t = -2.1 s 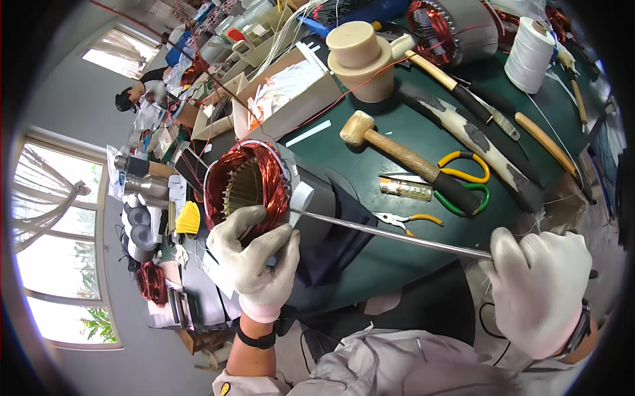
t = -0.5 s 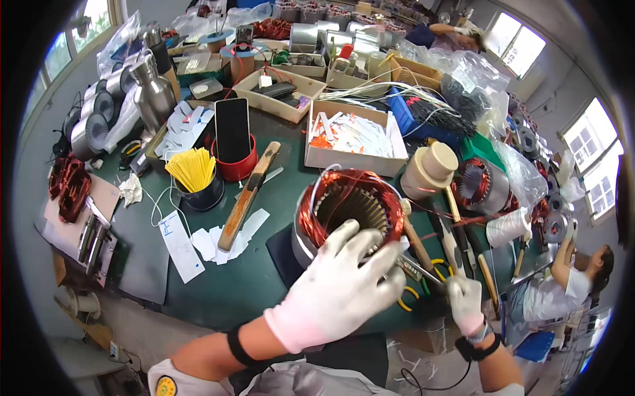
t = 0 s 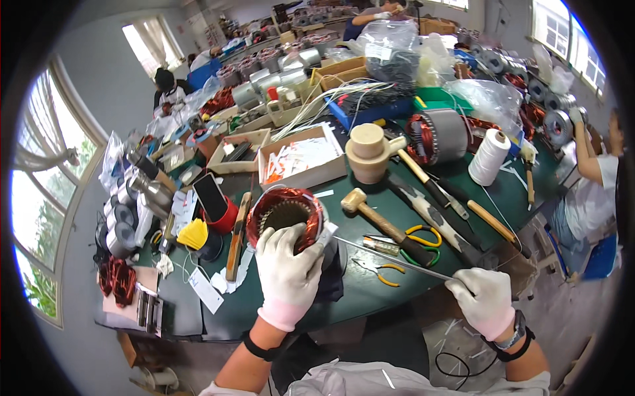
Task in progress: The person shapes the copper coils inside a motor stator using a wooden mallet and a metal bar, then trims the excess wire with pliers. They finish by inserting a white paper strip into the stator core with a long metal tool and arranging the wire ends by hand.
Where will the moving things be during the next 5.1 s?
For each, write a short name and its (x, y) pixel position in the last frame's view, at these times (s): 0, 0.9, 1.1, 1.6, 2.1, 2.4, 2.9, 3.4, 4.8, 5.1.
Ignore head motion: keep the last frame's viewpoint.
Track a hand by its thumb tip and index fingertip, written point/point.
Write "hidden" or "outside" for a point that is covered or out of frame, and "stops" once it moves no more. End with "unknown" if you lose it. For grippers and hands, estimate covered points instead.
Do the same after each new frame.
motor stator with copper coils: (288, 223) (293, 222) (285, 228) (291, 224) (298, 231) (294, 240) (296, 238) (300, 234) (293, 235) (293, 238)
long metal rod tool: (417, 268) (397, 257) (396, 254) (419, 261) (405, 296) (419, 298) (422, 303) (414, 283) (397, 258) (411, 279)
white insulation paper strip: (326, 234) (336, 227) (316, 233) (319, 249) (322, 262) (316, 291) (332, 258) (338, 248) (329, 240) (333, 252)
left hand: (319, 259)/(322, 247) (330, 254)/(331, 240) (308, 273)/(296, 249) (326, 259)/(314, 243) (314, 277)/(313, 269) (300, 303)/(304, 302) (314, 277)/(320, 272) (320, 275)/(316, 251) (322, 268)/(316, 251) (331, 268)/(331, 263)
right hand: (451, 284)/(458, 287) (417, 269)/(428, 274) (423, 262)/(430, 266) (433, 275)/(436, 286) (437, 318)/(440, 320) (450, 315)/(454, 319) (439, 318)/(458, 317) (428, 292)/(444, 296) (419, 266)/(424, 269) (436, 291)/(443, 291)

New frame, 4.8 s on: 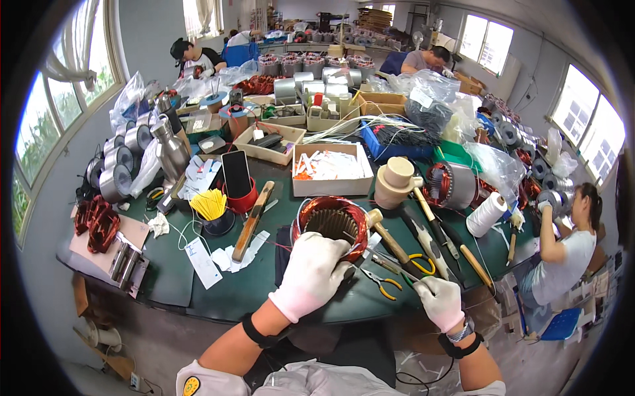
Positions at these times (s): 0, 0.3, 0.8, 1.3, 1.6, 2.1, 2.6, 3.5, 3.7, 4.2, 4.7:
long metal rod tool: (405, 273) (413, 292) (433, 231) stops
white insulation paper strip: (371, 243) (366, 254) (311, 263) (263, 268) (240, 270) stops
white insulation paper strip: hidden hidden hidden hidden hidden hidden (214, 260) (216, 257) (286, 304) (292, 286) (313, 269)
left hand: (346, 267)/(349, 250) (351, 270)/(355, 264) (266, 270)/(258, 255) (327, 182)/(322, 181) (194, 139)/(206, 139) (313, 226)/(316, 219) (187, 232)/(191, 223) (225, 268)/(225, 261) (275, 301)/(280, 294) (293, 285)/(294, 286) (316, 262)/(311, 265)
right hand: (419, 285)/(420, 288) (429, 307)/(434, 309) (383, 257)/(391, 231) (342, 193)/(347, 191) (430, 169)/(421, 170) (317, 263)/(318, 225) (365, 243)/(358, 243) (371, 313)/(365, 305) (306, 315)/(308, 290) (349, 298)/(347, 294) (381, 225)/(379, 213)

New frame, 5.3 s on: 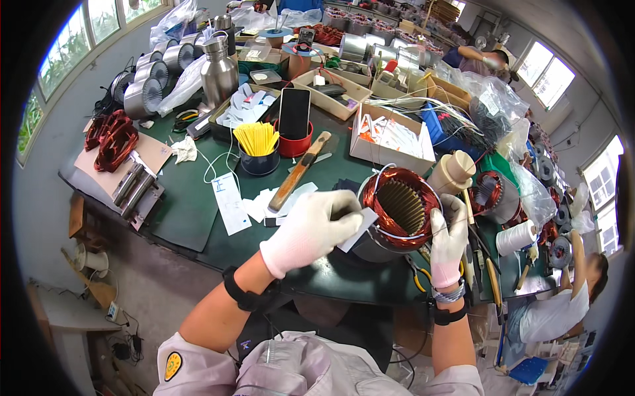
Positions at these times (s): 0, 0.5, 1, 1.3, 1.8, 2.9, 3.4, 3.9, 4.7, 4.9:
motor stator with copper coils: (395, 213) (395, 209) (396, 213) (395, 211) (371, 214) (349, 212) (342, 211) (350, 211) stops
white insulation paper strip: (357, 229) (374, 239) (363, 238) (366, 213) (363, 164) (372, 167) (371, 166) (373, 167) (363, 168) (368, 169)
left hand: (355, 223)/(352, 227) (367, 251)/(366, 246) (368, 222)/(355, 223) (369, 210)/(360, 216) (356, 175)/(346, 178) (366, 166)/(334, 179) (364, 165)/(331, 183) (368, 168)/(331, 182) (352, 177)/(331, 172) (360, 175)/(338, 173)
right hand: (435, 211)/(440, 201) (435, 212)/(436, 201) (435, 215)/(437, 203) (430, 218)/(434, 206) (397, 179)/(393, 170) (390, 178)/(389, 174) (386, 178)/(388, 174) (394, 180)/(395, 175) stops

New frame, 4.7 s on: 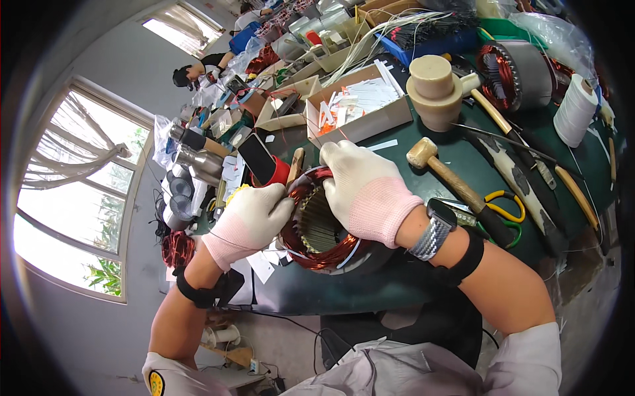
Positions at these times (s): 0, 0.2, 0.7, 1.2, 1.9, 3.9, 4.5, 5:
motor stator with copper coils: (325, 223) (326, 220) (329, 219) (342, 217) (361, 210) (354, 202) (356, 204) (336, 206)
white insulation paper strip: (292, 188) (292, 187) (307, 173) (295, 216) hidden hidden hidden hidden
white insulation paper strip: hidden hidden hidden hidden hidden (319, 267) (320, 268) (285, 222)
left hand: (290, 201)/(276, 208) (292, 197)/(281, 205) (301, 184)/(289, 194) (296, 221)/(288, 235) (293, 265)/(267, 209) (320, 276)/(312, 273) (307, 249)/(311, 256) (278, 206)/(282, 213)
right hand: (330, 178)/(335, 167) (331, 177)/(335, 166) (334, 179)/(332, 164) (340, 177)/(340, 163) (354, 169)/(355, 151) (362, 166)/(375, 153) (365, 165)/(379, 156) (325, 163)/(342, 151)

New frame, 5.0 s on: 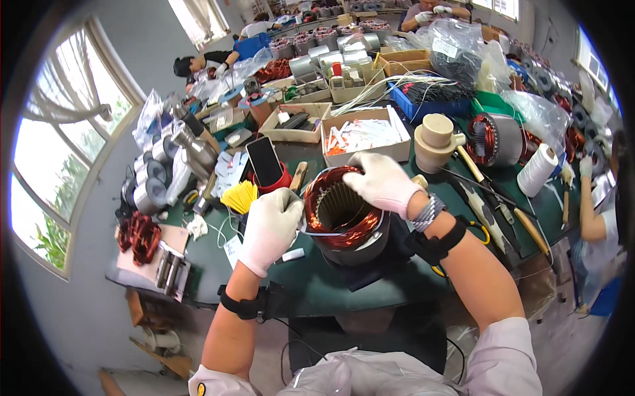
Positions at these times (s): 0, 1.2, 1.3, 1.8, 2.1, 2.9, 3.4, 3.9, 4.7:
white insulation paper strip: (301, 220) (302, 188) (307, 184) (299, 184) (308, 183) (303, 189) (296, 197) (304, 191) (312, 185)
left hand: (299, 204)/(298, 211) (296, 187)/(292, 189) (301, 182)/(297, 184) (298, 183)/(287, 197) (309, 178)/(289, 200) (296, 189)/(283, 201) (286, 204)/(283, 222) (299, 195)/(287, 206) (297, 189)/(304, 184)
right hand: (348, 176)/(357, 171) (346, 182)/(354, 178) (348, 181)/(357, 179) (349, 184)/(359, 179) (348, 184)/(357, 178) (351, 185)/(360, 182) (348, 187)/(354, 185) (353, 185)/(358, 183) (354, 185)/(356, 177)

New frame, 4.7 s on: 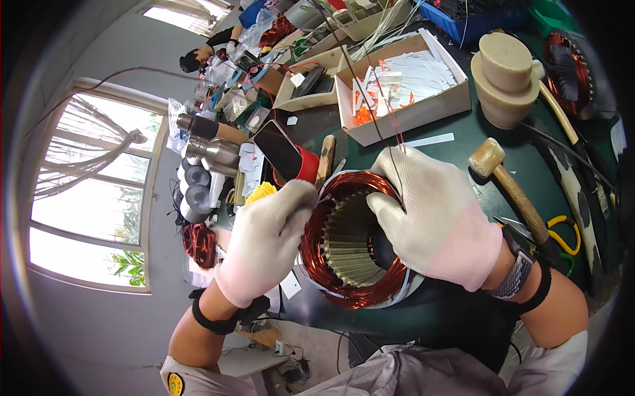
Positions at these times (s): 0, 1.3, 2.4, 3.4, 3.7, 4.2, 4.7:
motor stator with copper coils: (357, 241) (360, 242) (355, 238) (360, 233) (367, 233) (354, 240) (353, 246)
white insulation paper strip: (319, 198) (320, 207) (318, 196) (310, 205) (311, 209) (312, 199) (309, 207)
left hand: (298, 210)/(308, 200) (300, 217)/(315, 209) (306, 201)/(301, 209) (309, 202)/(307, 223) (306, 209)/(303, 225) (302, 206)/(299, 224) (303, 217)/(290, 238)

